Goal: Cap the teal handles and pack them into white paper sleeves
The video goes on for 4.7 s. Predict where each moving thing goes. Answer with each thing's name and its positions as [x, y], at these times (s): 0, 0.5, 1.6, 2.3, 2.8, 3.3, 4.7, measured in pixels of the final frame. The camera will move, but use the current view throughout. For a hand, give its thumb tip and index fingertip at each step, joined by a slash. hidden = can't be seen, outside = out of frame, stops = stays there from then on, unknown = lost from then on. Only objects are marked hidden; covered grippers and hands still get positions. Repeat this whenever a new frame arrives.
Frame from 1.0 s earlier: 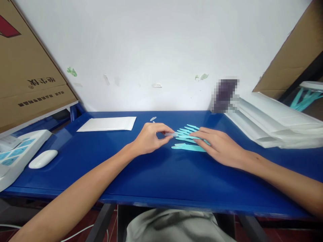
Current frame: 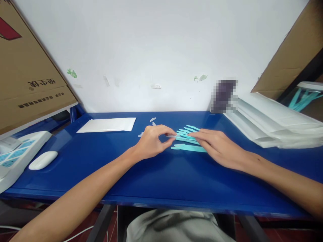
pair of teal handles: [193, 138] [192, 140] [210, 122] [211, 129] stops
pair of teal handles: [192, 148] [192, 148] [192, 148] [192, 148] [191, 148] [198, 156] [200, 126]
pair of clear plastic caps: [172, 136] [178, 139] [198, 120] [196, 123] stops
pair of clear plastic caps: hidden hidden hidden [150, 132] [149, 136] [164, 136] [168, 138]
left hand: [174, 138]/[177, 136] [182, 141]/[182, 139] [160, 131]/[165, 132] [148, 132]/[146, 133] [145, 139]/[143, 139] [161, 137]/[159, 137] [167, 140]/[174, 140]
right hand: [198, 139]/[186, 137] [194, 144]/[182, 138] [207, 124]/[204, 124] [203, 127]/[204, 129] [194, 150]/[192, 146] [202, 159]/[210, 160] [199, 129]/[197, 128]

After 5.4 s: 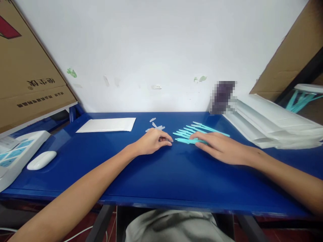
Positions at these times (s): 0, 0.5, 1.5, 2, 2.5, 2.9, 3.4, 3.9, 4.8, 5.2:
pair of teal handles: [193, 141] [193, 142] [194, 142] [193, 144] [190, 145] [191, 145] [191, 146] [191, 146] [190, 146] [188, 147]
pair of clear plastic caps: [169, 142] [170, 146] [172, 145] [174, 146] [175, 147] [174, 147] [172, 143] [172, 145] [173, 146] [175, 146]
left hand: [172, 144]/[173, 143] [171, 136]/[174, 137] [170, 145]/[169, 147] [173, 147]/[172, 147] [174, 148]/[172, 148] [173, 147]/[171, 148] [172, 142]/[175, 138] [170, 142]/[176, 143] [170, 145]/[177, 145] [175, 149]/[176, 147]
right hand: [197, 145]/[189, 142] [197, 145]/[188, 143] [197, 145]/[188, 141] [196, 148]/[188, 144] [195, 148]/[187, 144] [195, 146]/[188, 145] [195, 146]/[187, 145] [194, 146]/[187, 144] [194, 147]/[187, 146] [192, 149]/[187, 149]

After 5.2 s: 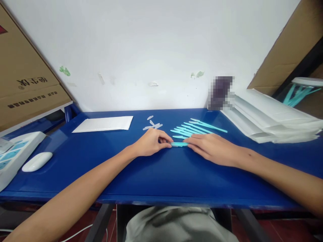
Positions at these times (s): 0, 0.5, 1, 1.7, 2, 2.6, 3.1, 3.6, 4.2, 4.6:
pair of teal handles: [184, 145] [185, 140] [206, 118] [210, 124] stops
pair of teal handles: hidden hidden [192, 139] [192, 139] [190, 138] [189, 146] [197, 147] [197, 143] [197, 144] [191, 141]
pair of clear plastic caps: [172, 144] [177, 140] [197, 114] [194, 119] [194, 119] hidden hidden hidden hidden hidden
pair of clear plastic caps: hidden hidden hidden [149, 128] [149, 129] [152, 131] [151, 132] [152, 132] [154, 137] [158, 140]
left hand: [172, 146]/[174, 145] [177, 139]/[170, 147] [156, 130]/[160, 132] [146, 125]/[146, 128] [146, 129]/[149, 128] [154, 134]/[152, 134] [144, 130]/[149, 133] [148, 127]/[152, 125] [150, 137]/[152, 139] [159, 142]/[158, 143]
right hand: [189, 146]/[184, 146] [188, 144]/[183, 148] [206, 118]/[207, 120] [195, 137]/[195, 135] [194, 141]/[192, 140] [193, 149]/[196, 149] [201, 151]/[210, 148] [199, 145]/[209, 144] [195, 147]/[205, 148] [193, 147]/[192, 147]

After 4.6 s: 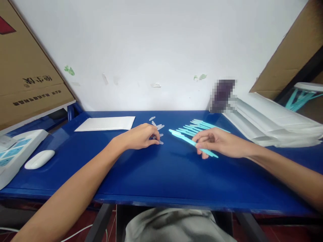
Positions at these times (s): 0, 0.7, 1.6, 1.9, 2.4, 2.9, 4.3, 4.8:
pair of teal handles: [194, 143] [191, 141] [189, 144] [187, 145] [183, 147] [187, 144] hidden hidden
pair of clear plastic caps: [160, 141] [168, 141] [175, 144] [175, 145] [177, 146] [180, 143] hidden hidden
left hand: [161, 143]/[160, 144] [167, 143]/[169, 143] [174, 147]/[175, 145] [175, 147]/[176, 147] [178, 148]/[179, 148] [181, 141]/[174, 149] [154, 126]/[155, 127] [155, 126]/[156, 125]
right hand: [196, 149]/[194, 149] [196, 141]/[199, 146] [195, 144]/[189, 145] [191, 147]/[194, 150] [189, 149]/[191, 149] [191, 148]/[184, 147] [202, 133]/[202, 133] [202, 131]/[203, 133]

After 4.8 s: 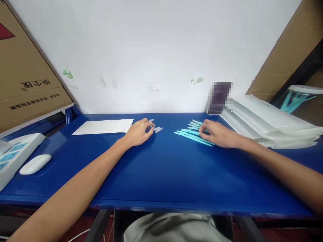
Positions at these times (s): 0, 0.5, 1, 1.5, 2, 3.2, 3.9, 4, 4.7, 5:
pair of teal handles: [195, 133] [191, 128] [198, 126] [188, 138] [187, 136] [191, 141] [184, 147] [184, 147] [179, 149] [200, 125]
pair of clear plastic caps: [158, 130] [162, 132] [172, 144] [173, 145] [176, 148] [174, 147] [174, 148] [174, 148] [173, 148] [190, 123]
left hand: [154, 129]/[155, 128] [160, 136]/[165, 134] [164, 142]/[173, 144] [170, 147]/[172, 149] [173, 153]/[171, 152] [172, 149]/[172, 148] [172, 149]/[173, 147] [172, 149]/[173, 147] [175, 150]/[175, 148] [165, 134]/[168, 131]
right hand: [200, 133]/[201, 135] [196, 130]/[192, 129] [195, 135]/[192, 132] [183, 141]/[176, 137] [180, 139]/[177, 142] [195, 144]/[189, 141] [193, 149]/[182, 144] [194, 149]/[181, 145] [186, 150]/[178, 148] [201, 126]/[200, 127]

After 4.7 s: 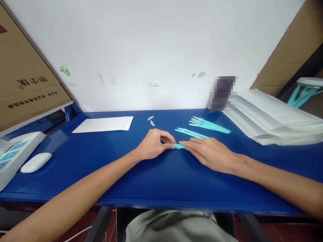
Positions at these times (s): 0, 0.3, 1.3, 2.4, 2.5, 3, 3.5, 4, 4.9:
pair of teal handles: [180, 147] [202, 122] hidden hidden hidden hidden hidden hidden hidden
pair of teal handles: [194, 134] [194, 134] [191, 136] [197, 126] [197, 127] [196, 128] [195, 129] [193, 130] [183, 145]
pair of clear plastic caps: [175, 145] [192, 120] hidden hidden hidden hidden hidden hidden hidden
pair of clear plastic caps: [151, 121] [151, 121] [158, 127] [171, 143] [172, 144] [168, 141] [170, 144] [172, 145] [172, 146]
left hand: [177, 147]/[176, 145] [166, 131]/[169, 128] [158, 130]/[161, 130] [169, 136]/[157, 143] [173, 142]/[158, 144] [175, 147]/[174, 146] [169, 140]/[168, 140] [172, 146]/[173, 141] [174, 148]/[170, 148]
right hand: [188, 148]/[179, 145] [203, 123]/[202, 124] [198, 138]/[199, 141] [191, 142]/[191, 132] [192, 139]/[192, 133] [193, 135]/[191, 132] [193, 135]/[190, 132] [193, 136]/[190, 134] [191, 147]/[187, 144]

